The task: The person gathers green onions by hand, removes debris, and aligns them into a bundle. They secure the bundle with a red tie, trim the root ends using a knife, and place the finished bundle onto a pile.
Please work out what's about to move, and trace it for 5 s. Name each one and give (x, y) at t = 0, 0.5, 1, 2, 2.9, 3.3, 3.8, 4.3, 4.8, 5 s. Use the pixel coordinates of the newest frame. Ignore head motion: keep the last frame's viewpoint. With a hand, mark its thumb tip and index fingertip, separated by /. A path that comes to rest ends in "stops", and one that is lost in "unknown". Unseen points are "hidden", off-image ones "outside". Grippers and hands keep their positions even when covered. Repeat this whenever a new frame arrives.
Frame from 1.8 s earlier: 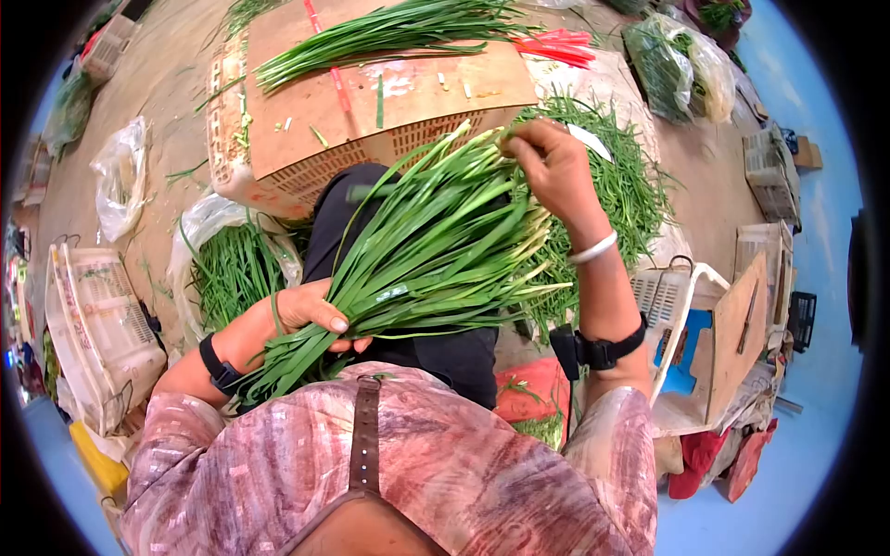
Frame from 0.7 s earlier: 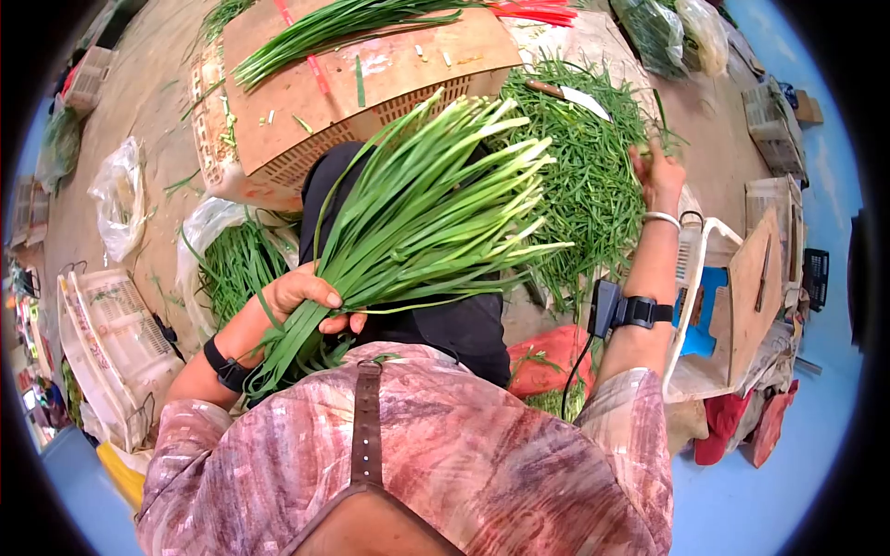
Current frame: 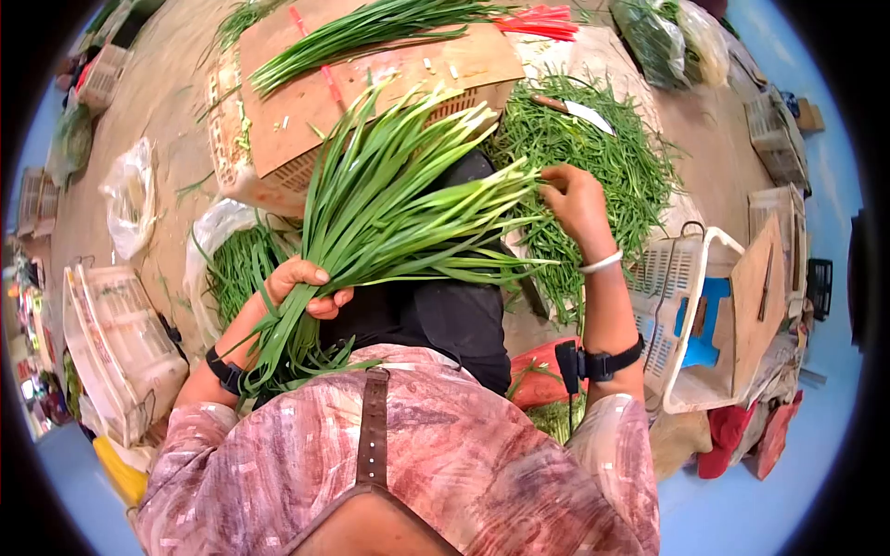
bunch of green onions: (389, 208) (386, 213) (399, 206) stops
left hand: (321, 268)/(354, 265) (320, 273)/(356, 265) (325, 280)/(356, 269) (337, 268)/(353, 286) (351, 272)/(374, 253) (355, 272)/(375, 256) (355, 273)/(377, 255) (347, 274)/(373, 256) unknown
right hand: (540, 183)/(543, 169) (498, 167)/(494, 159) (611, 168)/(626, 163) (618, 146)/(640, 144) (547, 199)/(543, 186) (565, 184)/(570, 178) (508, 178)/(513, 167) (602, 185)/(615, 179) (599, 201)/(597, 186) (648, 216)/(666, 208)

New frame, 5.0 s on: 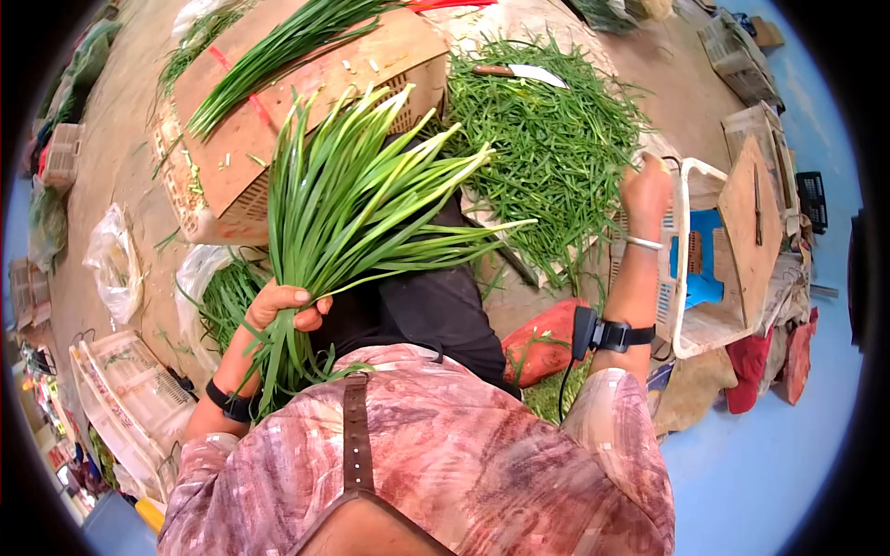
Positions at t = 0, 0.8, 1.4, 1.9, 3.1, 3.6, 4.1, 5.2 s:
bunch of green onions: (348, 211) (347, 215) (343, 219) (339, 217) (370, 266) (372, 261) (372, 262) (339, 303)
left hand: (304, 291)/(329, 271) (298, 291)/(324, 273) (307, 299)/(329, 271) (315, 310)/(336, 274) (307, 349)/(324, 330) (308, 345)/(327, 326) (309, 340)/(323, 316) (275, 337)/(307, 271)
right hand: (612, 161)/(630, 148) (495, 193)/(486, 190) (532, 260)/(525, 262) (550, 137)/(557, 113) (533, 113)/(524, 112) (492, 114)/(483, 121) (469, 170)/(471, 147) (346, 142)/(322, 130)

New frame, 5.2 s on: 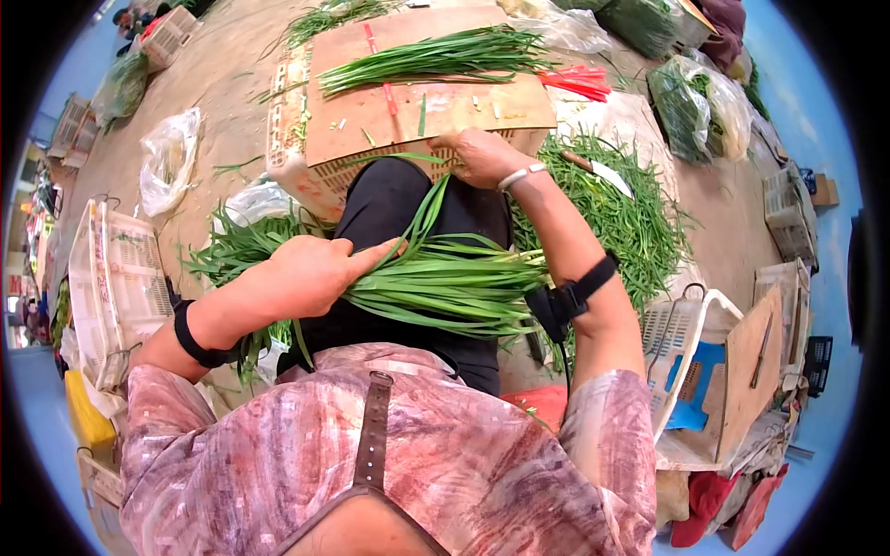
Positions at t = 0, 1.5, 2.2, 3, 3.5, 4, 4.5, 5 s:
bunch of green onions: (403, 278) (416, 226) (420, 221) (420, 223) (421, 223) (422, 227) (399, 228) (382, 231)
left hand: (329, 280)/(392, 239) (324, 235)/(373, 205) (327, 236)/(374, 207) (328, 235)/(370, 195) (328, 238)/(376, 201) (330, 239)/(376, 203) (338, 243)/(377, 209) (312, 241)/(342, 201)
right hand: (458, 159)/(443, 141) (512, 248)/(518, 242) (599, 252)/(613, 242) (568, 208)/(564, 205) (505, 232)/(518, 232) (570, 253)/(566, 259) (465, 117)/(436, 91) (451, 165)/(451, 148)

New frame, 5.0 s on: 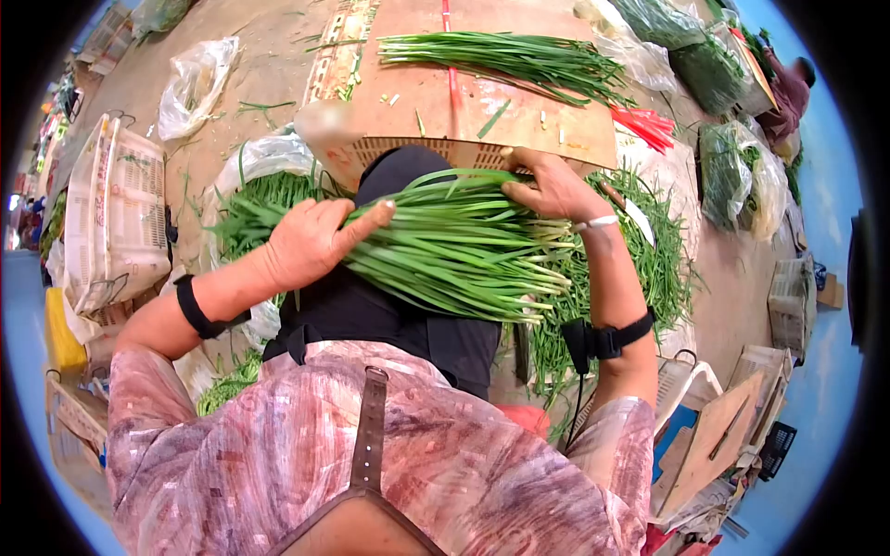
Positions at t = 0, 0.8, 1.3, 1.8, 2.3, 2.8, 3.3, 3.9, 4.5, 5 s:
bunch of green onions: (417, 239) (522, 176) (636, 221) (592, 340) (585, 325) (602, 288) (580, 270) (451, 269) (502, 0) (473, 43)
left hand: (338, 231)/(384, 199) (499, 83)/(537, 82) (754, 156)/(762, 179) (604, 319)/(627, 290) (562, 383)/(567, 376) (549, 370)/(577, 349) (500, 336)/(524, 326) (403, 298)/(414, 299) outside (443, 18)/outside
right hand: (508, 187)/(509, 164) (503, 264)/(548, 219) (577, 304)/(578, 286) (584, 373)/(568, 356) (534, 379)/(509, 363) (514, 340)/(497, 331) (493, 396)/(505, 355) (461, 267)/(447, 218) outside (469, 35)/(455, 20)

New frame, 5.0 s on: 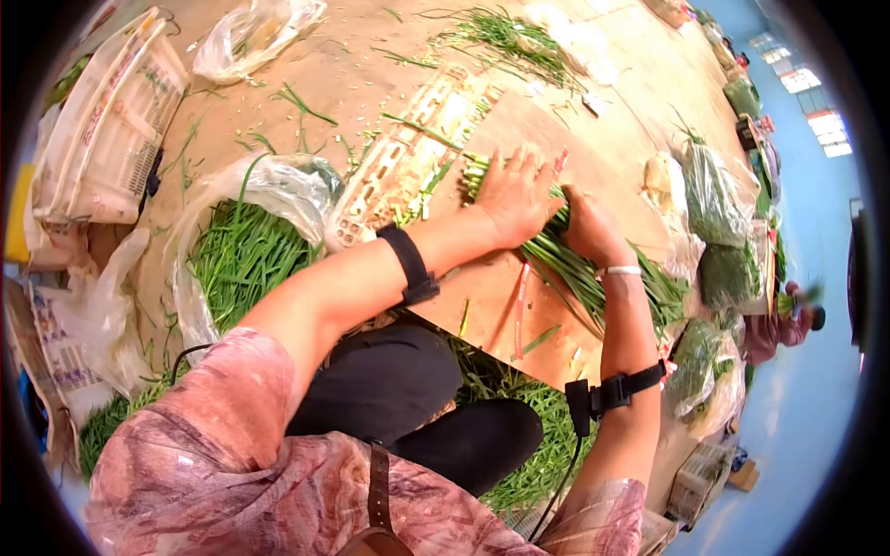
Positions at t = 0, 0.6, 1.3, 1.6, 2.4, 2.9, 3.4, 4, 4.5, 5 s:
bunch of green onions: (563, 222) (573, 225) (597, 223) stops
bunch of green onions: hidden hidden hidden hidden (289, 310) (286, 315) (294, 310) (251, 291) (232, 297) (215, 284)
left hand: (563, 199)/(559, 156) (559, 206)/(552, 162) (261, 354)/(229, 333) (271, 359)/(242, 340) (282, 360)/(258, 348) (281, 361)/(268, 356) (283, 363)/(269, 355) (245, 301)/(248, 312) (238, 270)/(262, 291) (220, 253)/(239, 268)
right hand: (568, 218)/(565, 187) (538, 222)/(565, 177) (520, 248)/(556, 194) (504, 271)/(530, 227) (537, 296)/(547, 262) (535, 320)/(540, 289) (517, 326)/(520, 296) (248, 306)/(228, 275) (229, 327)/(195, 267) (211, 283)/(199, 257)

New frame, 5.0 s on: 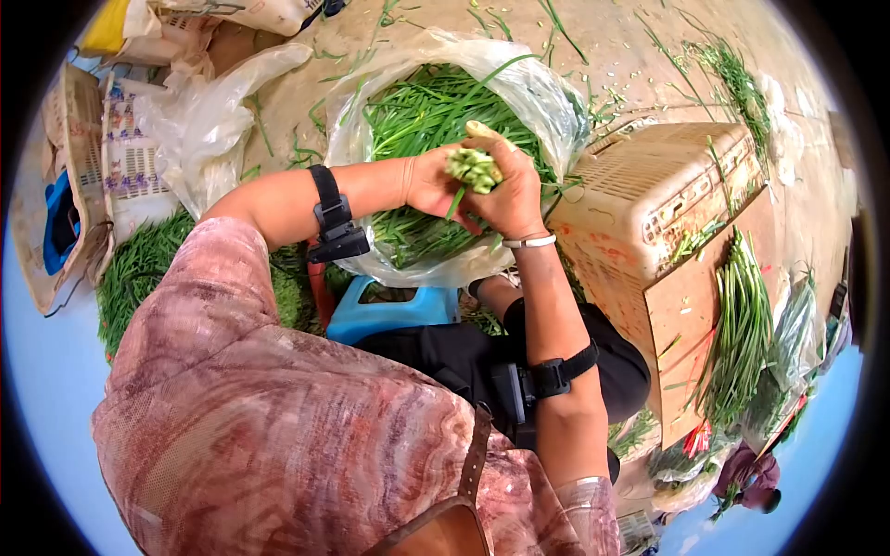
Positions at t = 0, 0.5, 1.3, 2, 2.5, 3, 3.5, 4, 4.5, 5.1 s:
bunch of green onions: (466, 174) (613, 247) (602, 491) (587, 477) (595, 496) (590, 484) (585, 481) (585, 480) (584, 474) (582, 470)
left hand: (480, 138)/(507, 175) (430, 154)/(417, 170) (643, 465)/(604, 497) (545, 505)/(541, 488) (565, 500)/(559, 496) (561, 487)/(548, 488) (556, 483)/(542, 483) (556, 483)/(543, 482) (550, 475)/(536, 476) (546, 474)/(546, 470)
right hand: (467, 173)/(473, 136) (719, 247)/(730, 236) (698, 494)/(707, 476) (643, 484)/(644, 468) (593, 505)/(600, 491) (594, 508)/(594, 505) (605, 475)/(616, 471) (611, 477)/(613, 473) (628, 471)/(631, 467) (616, 475)/(632, 472)

